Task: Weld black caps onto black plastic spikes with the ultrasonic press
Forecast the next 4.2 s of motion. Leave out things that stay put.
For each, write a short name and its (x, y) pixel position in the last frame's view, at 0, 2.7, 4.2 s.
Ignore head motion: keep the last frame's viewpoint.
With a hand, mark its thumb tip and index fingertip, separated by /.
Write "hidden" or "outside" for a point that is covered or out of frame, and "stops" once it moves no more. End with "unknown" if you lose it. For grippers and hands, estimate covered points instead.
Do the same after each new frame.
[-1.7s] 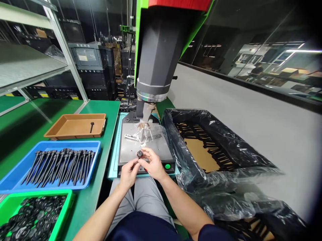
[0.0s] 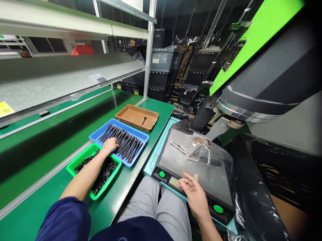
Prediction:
black plastic spike: hidden (227, 223) (172, 187)
black round cap: hidden (140, 173) (167, 173)
left hand: (119, 145)/(117, 145) (143, 174)/(142, 170) (166, 174)/(165, 172)
right hand: (182, 180)/(183, 174) (233, 214)/(228, 213) (174, 204)/(174, 206)

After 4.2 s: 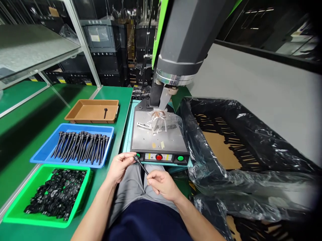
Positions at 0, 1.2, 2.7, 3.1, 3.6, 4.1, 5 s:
black plastic spike: (142, 167) (145, 169) (169, 157) (166, 156) (160, 141) (162, 121) (160, 119)
black round cap: (135, 157) (141, 156) (166, 147) (163, 144) hidden hidden hidden
left hand: (134, 158)/(133, 157) (142, 159)/(141, 153) (155, 130)/(150, 129) (158, 127)/(153, 126) (164, 129)/(157, 124) (170, 129)/(158, 120) (167, 129)/(156, 120)
right hand: (147, 180)/(148, 181) (147, 180)/(147, 180) (166, 147)/(163, 146) (164, 143)/(160, 143) (156, 132)/(155, 128) (163, 119)/(163, 116) (165, 113)/(162, 111)

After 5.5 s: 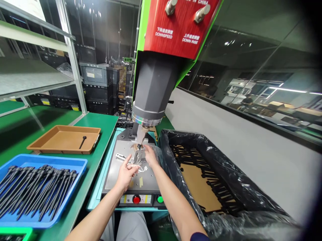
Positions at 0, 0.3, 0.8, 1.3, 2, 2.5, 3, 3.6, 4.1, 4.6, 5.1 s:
left hand: (140, 166)/(131, 155) (139, 165)/(129, 156) (138, 166)/(131, 158) (132, 172)/(127, 168) (130, 151)/(126, 146) (128, 148)/(127, 149) (126, 150)/(124, 146) (109, 195)/(104, 184) (109, 194)/(105, 183) (109, 193)/(104, 182) (130, 160)/(127, 158)

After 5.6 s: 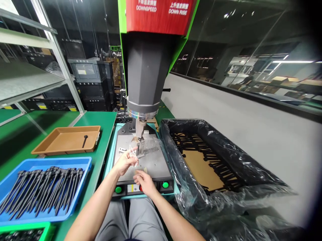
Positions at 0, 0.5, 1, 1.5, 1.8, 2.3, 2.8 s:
black plastic spike: (139, 145) (140, 143) (140, 144) (138, 151) (139, 166) (143, 182) (132, 178)
black round cap: hidden hidden hidden hidden hidden (142, 171) (132, 175)
clear plastic film sheet: (143, 149) (139, 147) (138, 145) (139, 145) (140, 146) (142, 147) (142, 147)
left hand: (138, 158)/(138, 148) (138, 154)/(128, 139) (135, 151)/(126, 138) (131, 150)/(124, 139) (127, 150)/(122, 139) (122, 161)/(117, 156) (134, 180)/(131, 175)
right hand: (137, 174)/(134, 171) (140, 143)/(142, 138) (139, 138)/(139, 136) (142, 142)/(142, 141) (142, 153)/(143, 153) (139, 175)/(140, 169) (129, 182)/(131, 171)

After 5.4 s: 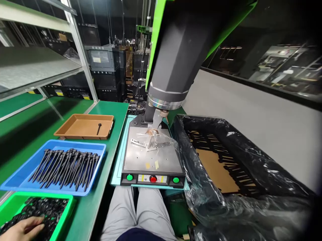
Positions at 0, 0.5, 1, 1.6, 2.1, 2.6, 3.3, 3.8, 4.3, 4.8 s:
black plastic spike: hidden hidden (198, 203) (133, 194) (135, 197) (145, 206) (156, 181) (158, 157) (164, 148) (157, 137)
black round cap: hidden hidden hidden (130, 187) (133, 187) (138, 186) (154, 166) (160, 145) (163, 138) (157, 133)

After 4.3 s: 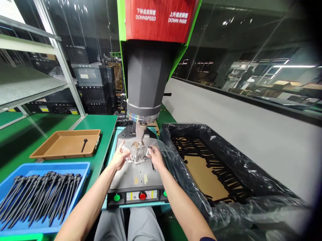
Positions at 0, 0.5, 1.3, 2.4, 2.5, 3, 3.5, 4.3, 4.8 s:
black plastic spike: (151, 159) (143, 149) (140, 148) stops
black round cap: (149, 149) (143, 144) (140, 144) (140, 143) (140, 143) (140, 143) (140, 143) hidden hidden
left hand: (131, 151)/(124, 141) (134, 150)/(126, 140) (133, 150)/(126, 142) (130, 150)/(124, 142) (131, 150)/(125, 143) (130, 151)/(125, 144) (111, 166)/(105, 161) (116, 193)/(110, 182) (117, 192)/(111, 182)
right hand: (149, 148)/(149, 145) (142, 147)/(142, 144) (139, 143)/(139, 140) (159, 144)/(153, 143) (158, 145)/(152, 144) (158, 147)/(151, 147) (166, 172)/(165, 171) (167, 192)/(173, 180) (166, 192)/(174, 180)

